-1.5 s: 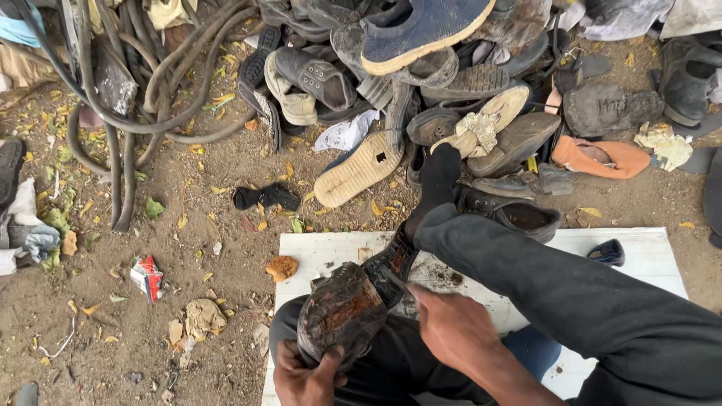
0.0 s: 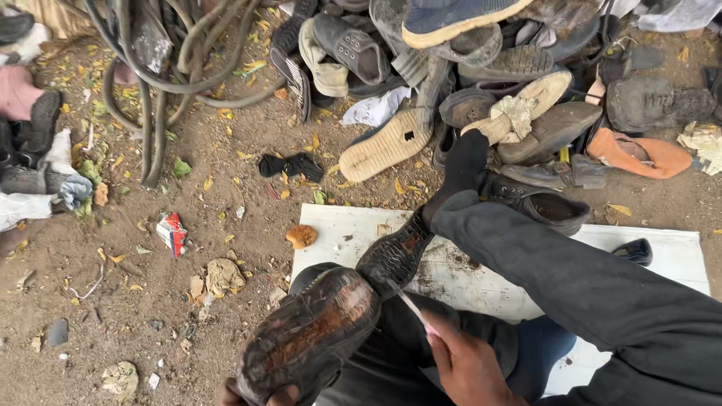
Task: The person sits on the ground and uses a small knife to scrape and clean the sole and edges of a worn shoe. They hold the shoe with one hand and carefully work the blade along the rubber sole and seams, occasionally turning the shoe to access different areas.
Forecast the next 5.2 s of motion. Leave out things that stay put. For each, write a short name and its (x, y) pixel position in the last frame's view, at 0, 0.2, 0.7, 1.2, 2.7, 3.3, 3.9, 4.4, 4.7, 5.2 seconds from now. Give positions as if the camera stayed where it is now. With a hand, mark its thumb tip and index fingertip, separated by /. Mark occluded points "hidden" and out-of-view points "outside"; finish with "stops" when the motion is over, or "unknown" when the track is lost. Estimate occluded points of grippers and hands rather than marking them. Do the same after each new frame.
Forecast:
worn brown leather shoe upper: (310, 336) (311, 333) (295, 354) (288, 334) (359, 263) (366, 264) (296, 249) (303, 258) (295, 271) (290, 267)
black rubber shoe sole: (396, 255) (395, 248) (394, 268) (381, 273) (417, 216) (419, 216) (396, 227) stops
small knife with pink handle: (422, 318) (383, 298) (381, 327) (414, 320) (490, 316) (473, 303) (409, 262) (378, 276) (373, 265) (374, 263)
left hand: (284, 340)/(269, 327) (278, 350)/(265, 338) (232, 366)/(227, 359) (283, 350)/(254, 304) (411, 259)/(399, 240) (418, 252)/(409, 243) (328, 250)/(324, 230) (358, 272)/(362, 244) (348, 263)/(347, 257) (340, 264)/(341, 252)
right hand: (432, 340)/(426, 315) (395, 320)/(392, 298) (394, 351)/(390, 327) (415, 343)/(418, 314) (490, 340)/(493, 308) (471, 328)/(473, 297) (413, 279)/(413, 262) (368, 285)/(374, 274) (368, 279)/(372, 279) (370, 286)/(375, 281)

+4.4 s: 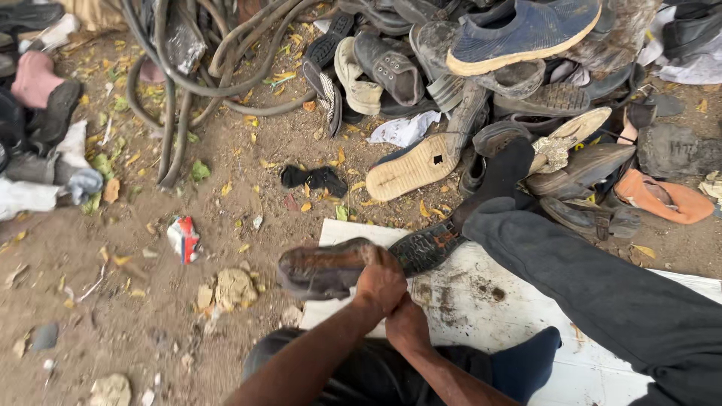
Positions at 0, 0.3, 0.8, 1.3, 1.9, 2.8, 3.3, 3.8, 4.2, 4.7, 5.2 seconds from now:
worn brown leather shoe upper: (331, 271) (321, 283) (318, 278) (321, 277) (316, 274) (312, 278) (255, 279) (250, 251) (492, 351) hidden hidden
black rubber shoe sole: (426, 248) (424, 251) (424, 251) (424, 251) (424, 251) (424, 251) (424, 251) (424, 251) (424, 251) (437, 251) (436, 315)
small knife with pink handle: (400, 295) (399, 284) (399, 282) (411, 327) (413, 334) (416, 326) (423, 367) (461, 328) (539, 301) outside (525, 292)
left hand: (387, 290)/(392, 261) (377, 280)/(376, 273) (371, 280)/(371, 268) (369, 284)/(375, 272) (363, 279)/(367, 264) (354, 281)/(357, 272) (258, 288)/(261, 259) (238, 255)/(222, 242) (478, 307)/(480, 302) (413, 261)/(407, 268) (379, 307)/(380, 306)
right hand: (390, 304)/(396, 293) (394, 298)/(397, 299) (396, 305)/(400, 301) (405, 336)/(409, 336) (408, 347)/(414, 350) (413, 336)/(419, 348) (399, 312)/(407, 324) (444, 335)/(445, 339) (519, 319)/(531, 319) (640, 264)/(635, 253) (500, 303)/(506, 289)

